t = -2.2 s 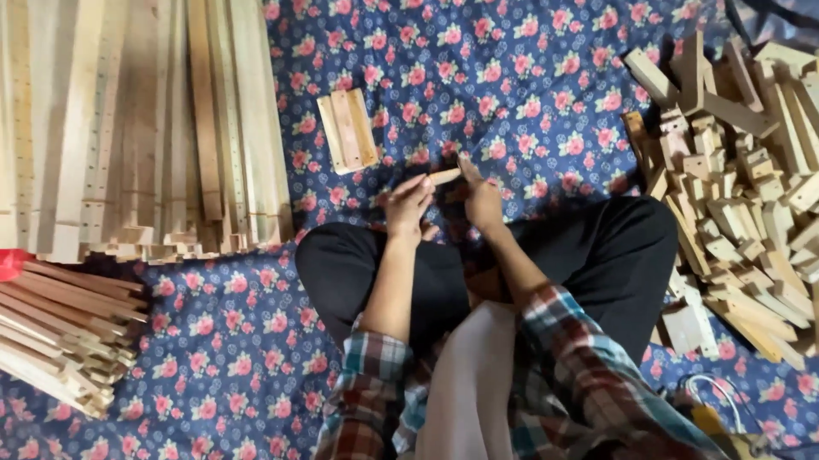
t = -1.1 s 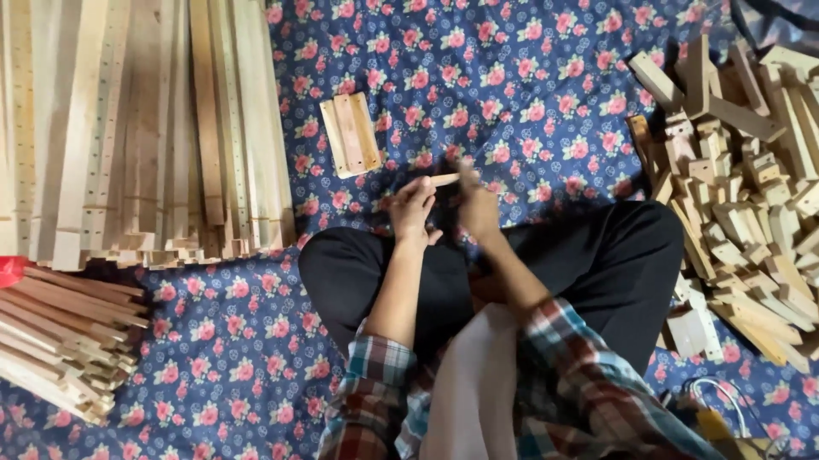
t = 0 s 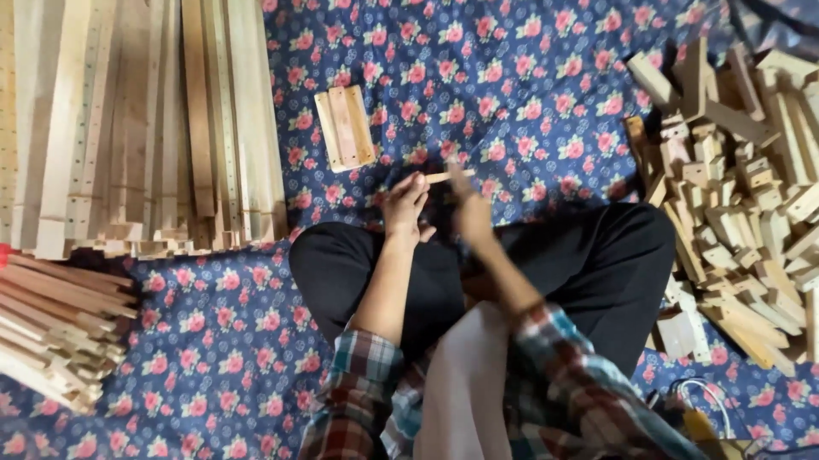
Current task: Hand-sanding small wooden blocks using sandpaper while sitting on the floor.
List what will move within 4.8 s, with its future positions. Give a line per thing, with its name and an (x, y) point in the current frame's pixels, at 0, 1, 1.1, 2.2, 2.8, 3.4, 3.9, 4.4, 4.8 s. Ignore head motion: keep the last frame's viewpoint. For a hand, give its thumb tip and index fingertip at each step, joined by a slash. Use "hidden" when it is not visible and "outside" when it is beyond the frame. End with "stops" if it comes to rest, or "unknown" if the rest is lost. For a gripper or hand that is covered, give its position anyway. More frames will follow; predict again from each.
small tan wooden block: (442, 176) (450, 182) (452, 181) (447, 178) (447, 178) (444, 182) (448, 179) (453, 188) (455, 190)
folded sandpaper disc: (457, 178) (441, 182) (440, 180) (448, 179) (452, 180) (453, 180) (470, 175) (498, 183) (482, 180)
left hand: (420, 179)/(415, 177) (428, 174)/(424, 168) (427, 173)/(424, 168) (432, 175)/(427, 169) (435, 176)/(430, 172) (432, 177)/(428, 172) (431, 175)/(426, 172) (437, 192)/(437, 177) (440, 196)/(449, 187)
right hand: (467, 207)/(446, 170) (455, 208)/(436, 176) (455, 209)/(436, 178) (459, 213)/(441, 172) (459, 221)/(448, 178) (465, 203)/(448, 167) (471, 204)/(456, 169) (490, 189)/(490, 161) (485, 204)/(469, 180)

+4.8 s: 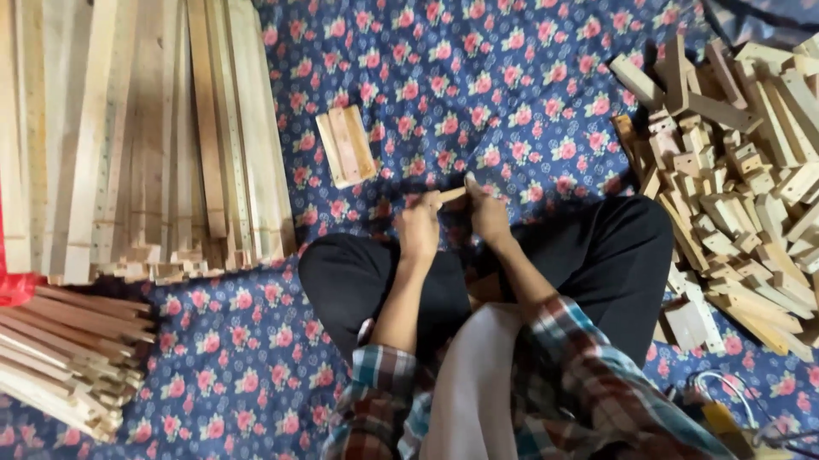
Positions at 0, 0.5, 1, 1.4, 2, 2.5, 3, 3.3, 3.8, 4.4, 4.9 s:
folded sandpaper disc: (472, 187) (450, 189) (456, 187) (440, 189) (499, 177) (443, 189) (457, 187) (454, 186) (486, 189) (439, 186) (496, 184)
left hand: (433, 204)/(441, 195) (434, 206)/(439, 200) (433, 204)/(439, 197) (427, 203)/(433, 195) (441, 196)/(443, 192) (430, 190)/(418, 175) (424, 195)/(414, 184) (419, 192)/(409, 183) (424, 193)/(417, 179) (429, 186)/(422, 186) (435, 199)/(423, 187)
right hand: (477, 209)/(460, 187) (466, 222)/(446, 182) (464, 210)/(449, 179) (457, 218)/(438, 181) (500, 193)/(489, 166) (456, 214)/(440, 185) (462, 207)/(442, 183) (460, 209)/(439, 183) (495, 186)/(501, 170) (448, 215)/(432, 185) (490, 189)/(490, 173)

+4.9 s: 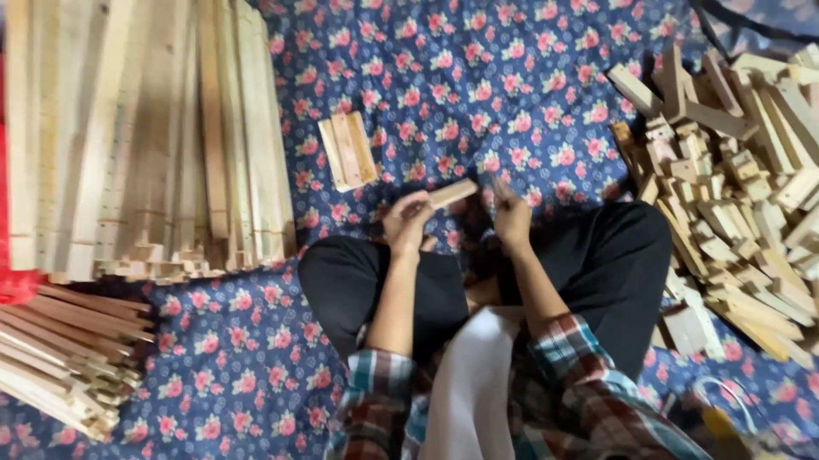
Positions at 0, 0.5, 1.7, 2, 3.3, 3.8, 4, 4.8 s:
small tan wooden block: (447, 195) (436, 193) (438, 189) (445, 189) (360, 159) (356, 148) stops
folded sandpaper disc: (494, 189) (458, 184) (483, 176) (471, 177) (391, 167) (375, 179) (407, 172) (792, 269)
left hand: (433, 203)/(421, 192) (423, 196)/(415, 187) (427, 199)/(419, 187) (441, 197)/(428, 196) (367, 198)/(376, 199) (379, 208)/(378, 209) (398, 206)/(394, 206) (699, 255)/(688, 251)
right hand: (489, 194)/(488, 179) (458, 213)/(441, 187) (474, 193)/(471, 181) (472, 201)/(455, 176) (395, 165)/(401, 151) (382, 176)/(380, 163) (418, 166)/(412, 157) (803, 255)/(815, 260)

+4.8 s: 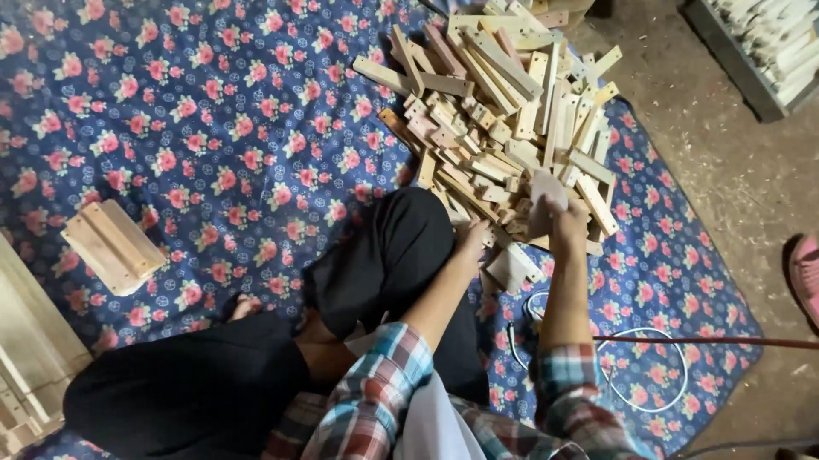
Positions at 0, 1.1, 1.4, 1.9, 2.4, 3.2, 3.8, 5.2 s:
folded sandpaper disc: (546, 201) (482, 235) (367, 198) (283, 234) (263, 243) (278, 245) (287, 235) (271, 231)
small pale wooden block: hidden (466, 214) (308, 205) (265, 256) (255, 251) (262, 246) (265, 248) (258, 247)
left hand: (494, 216)/(488, 215) (460, 226)/(462, 214) (310, 233)/(300, 220) (244, 263)/(242, 260) (235, 259)/(246, 257) (238, 261)/(251, 259) (238, 254)/(253, 248) (232, 251)/(252, 251)
right hand: (545, 188)/(557, 187) (485, 229)/(486, 236) (373, 197)/(372, 191) (288, 241)/(285, 231) (259, 255)/(255, 242) (267, 262)/(274, 255) (282, 245)/(287, 240) (266, 240)/(268, 237)

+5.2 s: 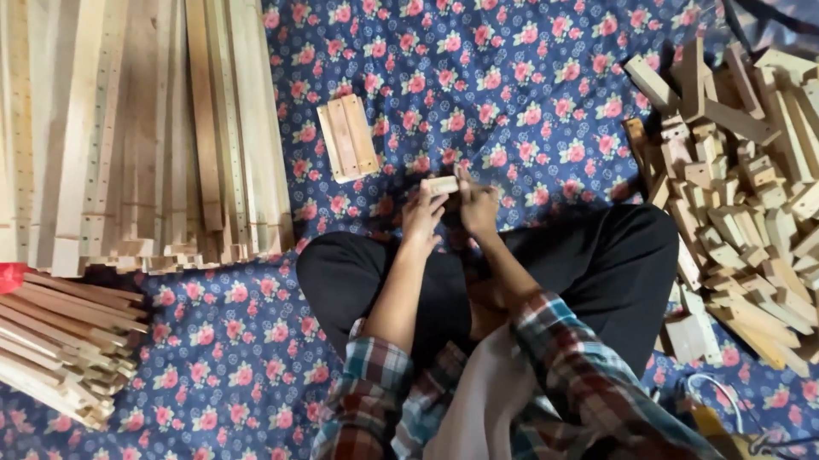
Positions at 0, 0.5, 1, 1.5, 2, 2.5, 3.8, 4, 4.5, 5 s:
folded sandpaper disc: (459, 178) (443, 197) (442, 193) (461, 184) (491, 184) (470, 189) (469, 194) (486, 192) (459, 199) (461, 195)
small pale wooden block: (440, 185) (443, 190) (444, 185) (443, 188) (454, 188) (451, 186) (457, 190) (459, 191) (468, 197) (460, 194)
left hand: (422, 180)/(430, 186) (418, 182)/(421, 185) (420, 183)/(423, 184) (423, 183)/(426, 186) (437, 184)/(434, 183) (437, 187)/(435, 190) (442, 185)/(437, 190) (435, 188)/(432, 191) (447, 191)/(441, 182) (445, 193)/(439, 184)
right hand: (453, 184)/(453, 180) (441, 199)/(441, 187) (443, 201)/(445, 201) (452, 187)/(455, 180) (492, 181)/(487, 180) (461, 190)/(459, 180) (466, 197)/(469, 188) (481, 196)/(480, 188) (458, 209)/(456, 196) (458, 201)/(457, 190)

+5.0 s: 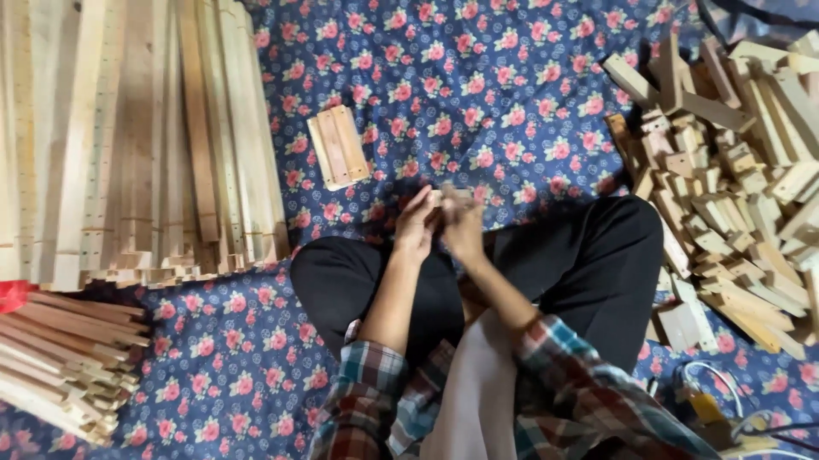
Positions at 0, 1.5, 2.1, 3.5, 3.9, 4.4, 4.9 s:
folded sandpaper disc: (449, 198) (440, 197) (442, 191) (467, 179) (475, 182) (464, 182) (452, 196)
small pale wooden block: (448, 197) (443, 184) (440, 182) (439, 188) (440, 188) (452, 187) (462, 188)
left hand: (433, 196)/(427, 189) (417, 190)/(413, 186) (416, 187)/(412, 184) (416, 189)/(411, 188) (423, 192)/(415, 185) (438, 202)/(438, 196) (443, 203)/(441, 198)
right hand: (447, 204)/(446, 194) (438, 201)/(442, 204) (444, 200)/(446, 199) (452, 191)/(455, 191) (475, 175)/(471, 180) (452, 193)/(454, 188) (451, 200)/(453, 200)

